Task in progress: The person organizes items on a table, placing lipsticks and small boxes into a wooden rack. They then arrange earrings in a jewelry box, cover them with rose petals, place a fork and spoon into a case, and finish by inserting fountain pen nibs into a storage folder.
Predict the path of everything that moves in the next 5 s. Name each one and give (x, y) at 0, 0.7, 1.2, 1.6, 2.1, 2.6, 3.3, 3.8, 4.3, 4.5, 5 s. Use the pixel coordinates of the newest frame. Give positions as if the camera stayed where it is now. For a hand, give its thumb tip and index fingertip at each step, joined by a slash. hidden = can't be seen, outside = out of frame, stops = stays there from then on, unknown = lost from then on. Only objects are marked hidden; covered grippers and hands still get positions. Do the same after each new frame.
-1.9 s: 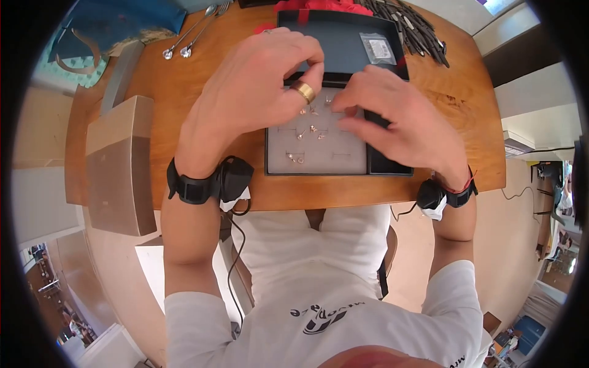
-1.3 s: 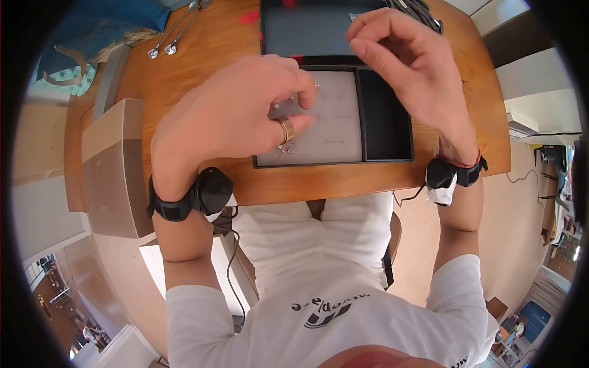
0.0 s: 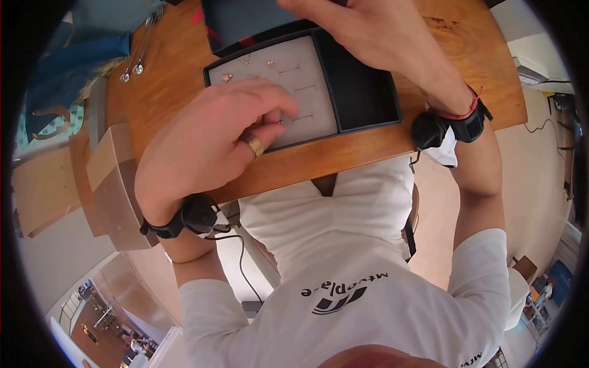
left hand: (269, 125)/(293, 110) (273, 117)/(285, 107) (272, 117)/(270, 104) (273, 119)/(276, 112) (272, 131)/(273, 126) (281, 130)/(281, 119) (278, 124)/(278, 113) (278, 131)/(286, 115) (277, 128)/(283, 116) (278, 126)/(281, 113) (276, 126)/(282, 111)
right hand: outside outside outside outside outside outside outside (300, 3)/(309, 2) (302, 1)/(316, 2) (298, 1)/(314, 3) (300, 3)/(311, 6)

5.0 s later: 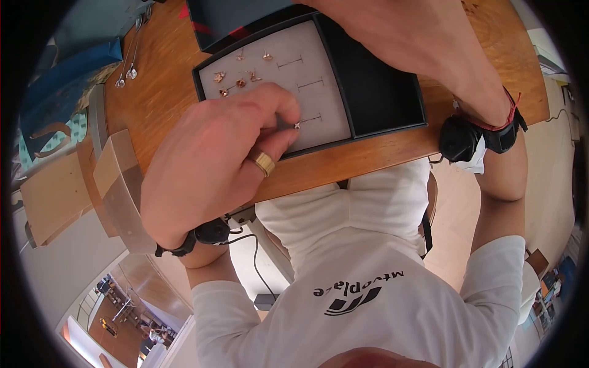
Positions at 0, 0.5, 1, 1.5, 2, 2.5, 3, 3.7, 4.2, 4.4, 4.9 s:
small star stud earring: hidden hidden hidden (256, 17) (241, 15) (224, 18) (230, 14) (210, 7) (215, 5) (217, 6) (318, 122)
left hand: (281, 132)/(287, 115) (282, 129)/(285, 115) (254, 35)/outside (256, 37)/(238, 10) (274, 16)/outside (255, 24)/outside (284, 20)/outside (239, 17)/outside (244, 8)/outside (256, 14)/outside (306, 135)/(313, 121)
right hand: outside outside outside outside outside (269, 4)/outside outside (254, 6)/(262, 5) (262, 8)/(266, 18) outside/(266, 4) outside

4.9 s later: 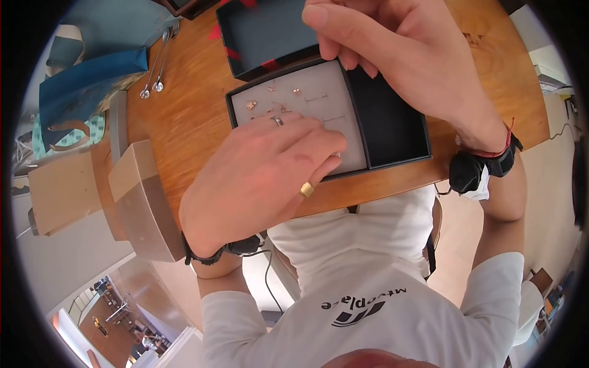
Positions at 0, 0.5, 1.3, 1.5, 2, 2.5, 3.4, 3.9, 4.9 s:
white clover stud earring: (296, 91) (296, 91) (296, 91) (296, 91) (296, 91) (296, 91) (257, 51) (279, 73) (278, 61)
left hand: (327, 163)/(334, 152) (333, 159)/(334, 145) (330, 160)/(335, 149) (328, 158)/(334, 145) (329, 158)/(335, 148) (256, 75)/(253, 66) (245, 57)/(245, 49) (267, 62)/(271, 58) (279, 75)/(266, 48)
right hand: (317, 19)/(322, 24) (321, 23)/(327, 29) stops

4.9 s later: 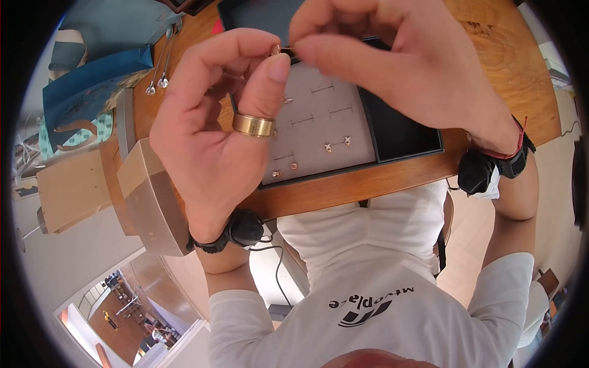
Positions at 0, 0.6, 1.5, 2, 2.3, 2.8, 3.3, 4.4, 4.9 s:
white clover stud earring: (277, 51) (343, 102) (352, 103) (352, 113) (352, 111) (354, 109) hidden (350, 108) (350, 108)
left hand: (279, 65)/(264, 38) (326, 110)/(333, 95) (338, 117)/(342, 99) (340, 125)/(346, 103) (338, 120)/(344, 99) (335, 116)/(344, 100) (332, 112)/(339, 100) (236, 103)/(240, 89) (245, 108)/(245, 97)
right hand: (327, 44)/(325, 42) outside/(344, 12) (343, 8)/(347, 21) (339, 11)/(343, 23) (340, 12)/(344, 23) (340, 14)/(346, 22) (338, 12)/(342, 19) (327, 14)/(333, 23) (331, 14)/(335, 20)

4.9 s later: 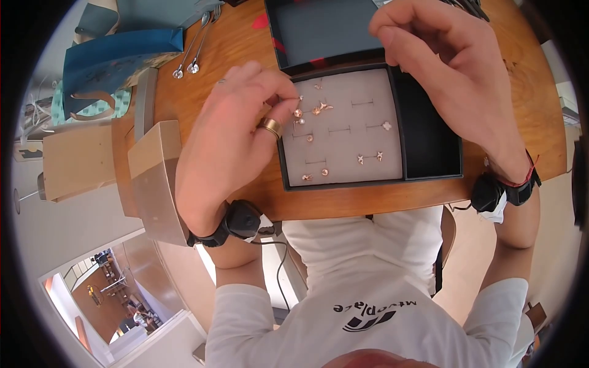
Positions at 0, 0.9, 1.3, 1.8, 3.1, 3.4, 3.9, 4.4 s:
white clover stud earring: (308, 98) (338, 98) (346, 90) (352, 70) hidden (361, 128) (357, 126) (357, 125)
left hand: (285, 108)/(288, 97) (337, 90)/(333, 87) (339, 88)/(339, 62) (336, 82)/(343, 50) unknown
right hand: (390, 37)/(392, 43) (356, 105)/(357, 96) (363, 102)/(364, 92) (377, 79)/(367, 80) (394, 55)/(405, 65) (393, 59)/(406, 68) stops

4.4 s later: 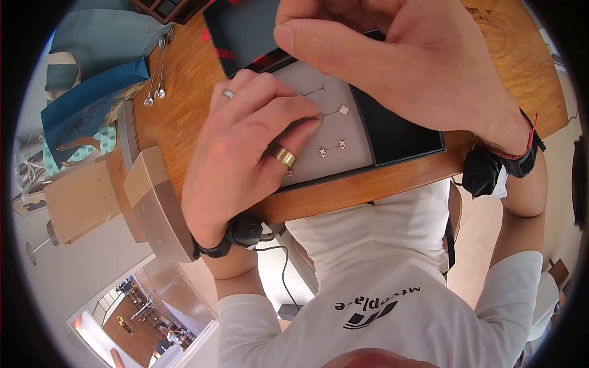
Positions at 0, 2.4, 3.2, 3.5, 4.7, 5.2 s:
white clover stud earring: (318, 116) (325, 118) hidden hidden (305, 127) (305, 127)
left hand: (301, 127)/(308, 109) (308, 127)/(317, 106) (308, 123)/(313, 106) (309, 124)/(315, 108) (256, 112)/(254, 93) (254, 106)/(256, 91)
right hand: (294, 41)/(320, 48) (298, 42)/(316, 49) (295, 45)/(313, 51) (290, 41)/(310, 50) (291, 44)/(314, 55) (290, 47)/(314, 58)

